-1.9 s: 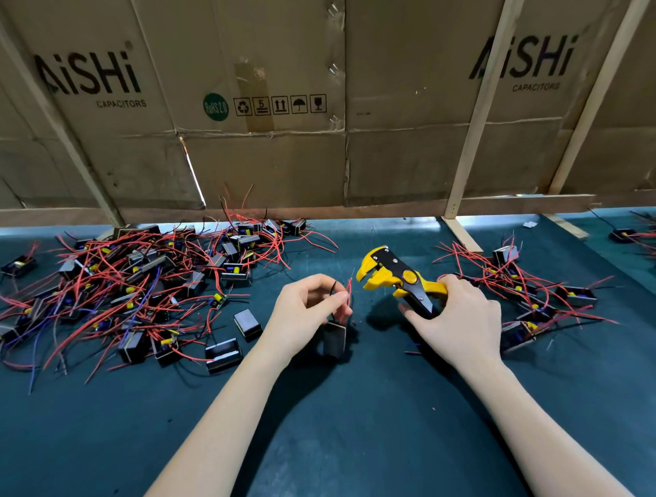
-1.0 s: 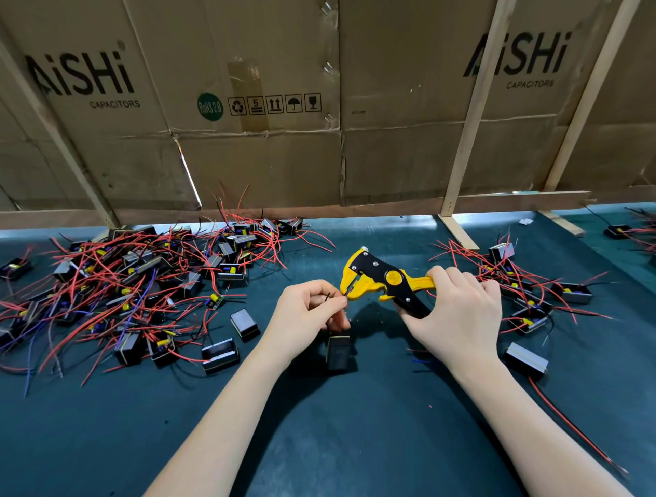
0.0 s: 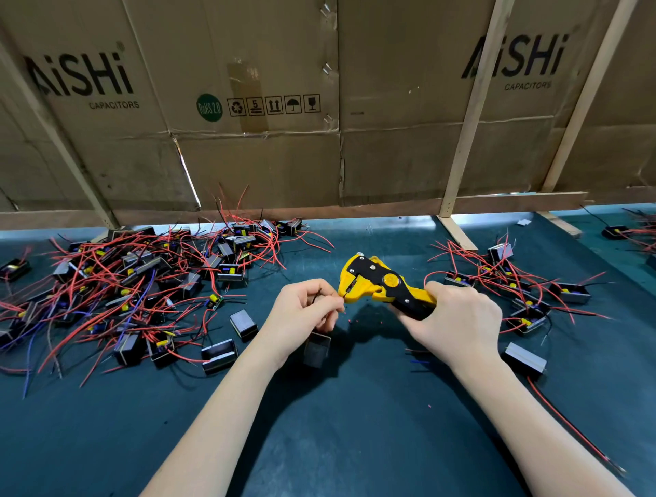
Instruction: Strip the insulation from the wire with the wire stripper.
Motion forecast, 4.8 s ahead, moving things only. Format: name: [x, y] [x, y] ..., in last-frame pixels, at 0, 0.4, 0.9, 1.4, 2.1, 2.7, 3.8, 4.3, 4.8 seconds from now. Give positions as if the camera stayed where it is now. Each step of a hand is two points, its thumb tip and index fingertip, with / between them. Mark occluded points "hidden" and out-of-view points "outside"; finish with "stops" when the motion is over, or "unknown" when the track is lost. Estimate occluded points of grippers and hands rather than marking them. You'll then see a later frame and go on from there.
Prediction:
yellow and black wire stripper: [384, 282] [387, 277] [410, 266] [406, 269] [391, 274] [392, 276] [385, 279] stops
black module with red wires: [317, 349] [303, 340] [296, 344] [297, 342] [316, 342] [316, 340] [326, 353] stops
left hand: [338, 300]/[339, 311] [334, 299]/[330, 309] [325, 293]/[331, 301] [334, 280]/[334, 288] [330, 314]/[334, 313] [326, 301]/[329, 307] [348, 299]/[343, 310] [341, 297]/[335, 309] [342, 305]/[335, 315]
right hand: [388, 306]/[430, 312] [390, 301]/[430, 294] [404, 288]/[441, 298] [400, 293]/[434, 298] [392, 296]/[428, 289] [395, 300]/[431, 289] [391, 305]/[428, 292] [395, 305]/[431, 293] [395, 308]/[430, 300]

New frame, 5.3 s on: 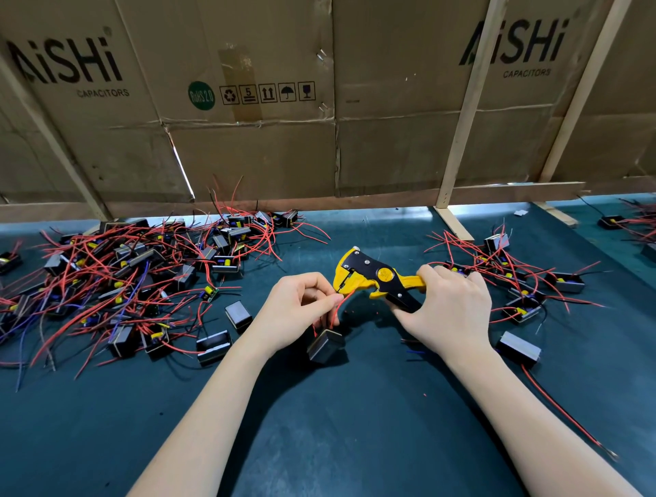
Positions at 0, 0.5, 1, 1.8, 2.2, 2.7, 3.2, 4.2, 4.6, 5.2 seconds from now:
yellow and black wire stripper: [378, 275] [377, 276] [399, 264] [423, 247] [490, 226] [420, 251] [486, 236] [459, 240] [428, 244] [389, 271]
black module with red wires: [325, 346] [324, 348] [313, 355] [333, 329] [393, 282] [384, 284] hidden hidden [453, 263] [453, 263]
black and yellow module with red wires: [226, 266] [226, 266] [226, 266] [226, 266] [226, 266] [226, 266] [226, 266] [226, 266] [299, 319] [321, 320]
left hand: [339, 298]/[333, 309] [339, 299]/[332, 309] [337, 307]/[333, 314] [323, 269]/[325, 273] [363, 300]/[374, 249] [225, 271]/[230, 259] [236, 284]/[227, 251] [279, 269]/[273, 280] [315, 293]/[317, 295] [340, 289]/[338, 296]
right hand: [390, 303]/[426, 295] [383, 298]/[422, 303] [395, 288]/[435, 296] [412, 268]/[443, 283] [463, 242]/[486, 270] [397, 279]/[396, 296] [455, 238]/[452, 258] [436, 250]/[429, 272] [403, 271]/[428, 289] [392, 297]/[430, 287]

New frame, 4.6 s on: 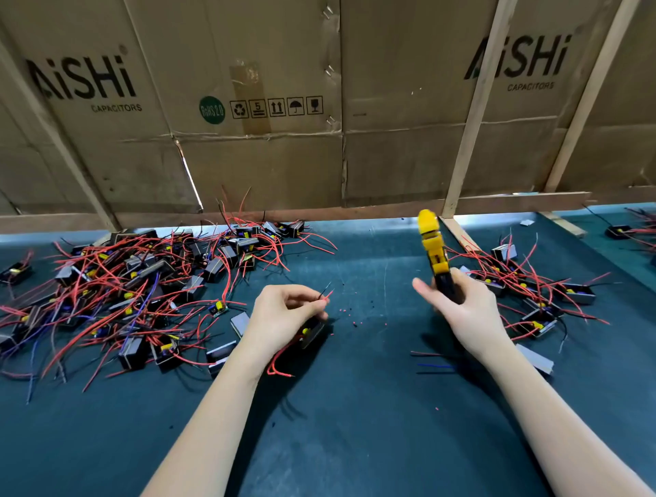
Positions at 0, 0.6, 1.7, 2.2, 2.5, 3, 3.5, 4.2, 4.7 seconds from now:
yellow and black wire stripper: [438, 256] [398, 282] [391, 285] [392, 288] [425, 272] [427, 263] [432, 259] [414, 270] [387, 287]
black and yellow module with red wires: [312, 331] [336, 333] [338, 340] [340, 344] [317, 346] [298, 359] [302, 355] [325, 348] [341, 350]
left hand: [325, 304]/[327, 307] [351, 301]/[349, 308] [350, 304]/[346, 313] [352, 304]/[345, 315] [342, 304]/[339, 311] [342, 302]/[339, 311] [322, 329]/[319, 320] [341, 322]/[331, 304] [351, 320]/[335, 309]
right hand: [413, 283]/[438, 301] [401, 308]/[440, 299] [398, 316]/[438, 314] [397, 311]/[432, 319] [419, 295]/[456, 305] [413, 287]/[451, 299] [410, 283]/[422, 300] [408, 300]/[431, 299] [399, 309]/[430, 291]

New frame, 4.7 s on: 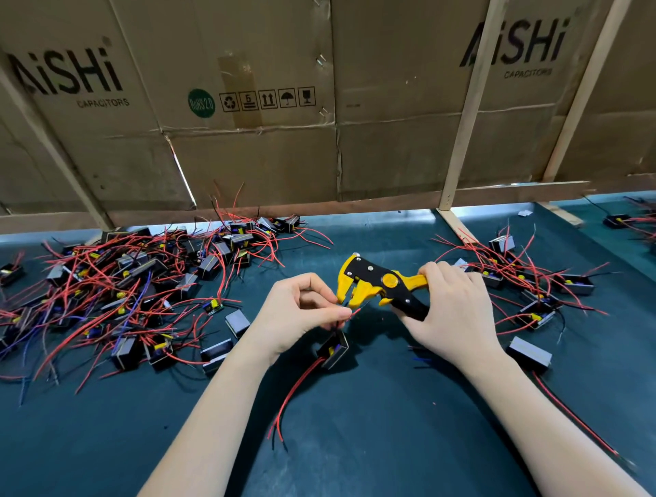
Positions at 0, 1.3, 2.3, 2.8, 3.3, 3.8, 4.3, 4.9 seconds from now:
yellow and black wire stripper: [382, 282] [379, 282] [375, 286] [391, 279] [435, 249] [450, 243] [459, 238] [483, 232]
black and yellow module with red wires: [332, 348] [337, 356] [333, 355] [330, 362] [311, 353] [309, 359] [319, 340] [427, 283]
left hand: [346, 316]/[330, 305] [346, 317]/[328, 306] [342, 318]/[327, 306] [345, 319]/[336, 314] [324, 300]/[322, 307] [321, 287]/[319, 303] [327, 311]/[325, 308] [243, 269]/[245, 255]
right hand: [395, 303]/[427, 285] [394, 294]/[428, 287] [384, 304]/[423, 301] [401, 306]/[439, 302] [428, 270]/[463, 283] [439, 262]/[471, 278] [446, 256]/[478, 275] [459, 251]/[481, 273]

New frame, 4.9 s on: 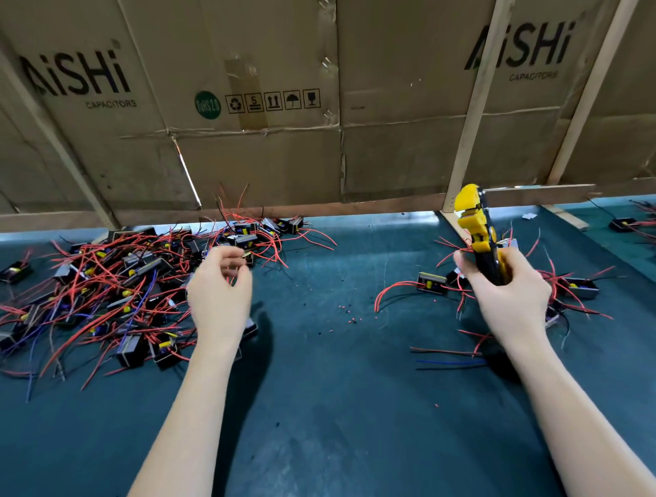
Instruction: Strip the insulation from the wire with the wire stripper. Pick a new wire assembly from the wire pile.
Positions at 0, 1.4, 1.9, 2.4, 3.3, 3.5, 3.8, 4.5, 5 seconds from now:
yellow and black wire stripper: [482, 234] [444, 248] [448, 248] [445, 249] [429, 255] [419, 262] stops
black module with blue and red wires: hidden hidden hidden [166, 288] [311, 323] [313, 324] [314, 325] [312, 334] [318, 348]
left hand: [242, 271]/[244, 257] [221, 292]/[212, 282] [164, 268]/[146, 274] [181, 273]/[183, 273] [318, 305]/[298, 294] [317, 306]/[289, 282] [313, 304]/[288, 292] [296, 311]/[313, 306] [322, 333]/[336, 331]
right hand: [457, 253]/[479, 274] [428, 270]/[447, 277] [430, 268]/[449, 275] [429, 270]/[449, 278] [417, 280]/[447, 287] [412, 287]/[441, 285] stops

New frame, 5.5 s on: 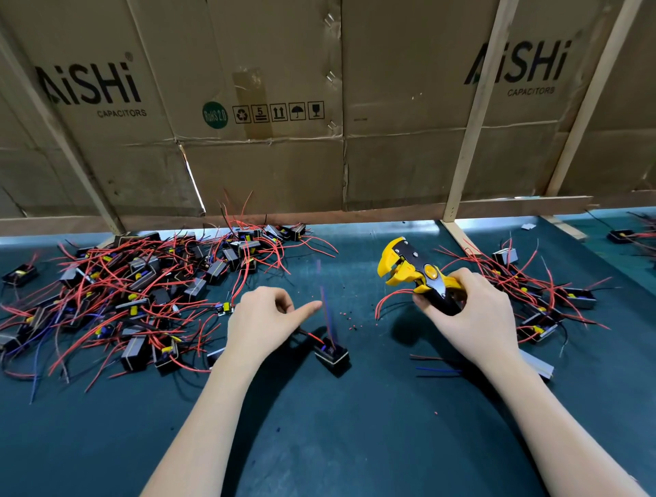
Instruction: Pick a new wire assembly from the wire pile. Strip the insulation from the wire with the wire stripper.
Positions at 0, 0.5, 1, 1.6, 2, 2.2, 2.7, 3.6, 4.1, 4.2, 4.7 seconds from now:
yellow and black wire stripper: [421, 273] [420, 275] [418, 277] [418, 277] [415, 280] [410, 282] [395, 289] [391, 290] [392, 291] [391, 291] [391, 297]
black module with blue and red wires: [331, 354] [328, 358] [337, 370] [314, 381] [310, 383] [309, 376] [313, 377] [309, 378] [308, 379] stops
left hand: [322, 303]/[291, 314] [353, 313]/[306, 337] [358, 326]/[357, 332] [362, 333]/[348, 319] [338, 325]/[333, 311] [345, 320]/[345, 313] [353, 313]/[355, 311] [344, 312]/[347, 319] stops
right hand: [417, 297]/[446, 298] [416, 299]/[447, 299] [416, 300]/[450, 298] [420, 301]/[454, 293] [418, 302]/[451, 292] [418, 306]/[453, 291] [409, 313]/[442, 296] [404, 308]/[434, 302] [405, 312]/[434, 302] [404, 314]/[433, 304] [400, 323]/[433, 324]

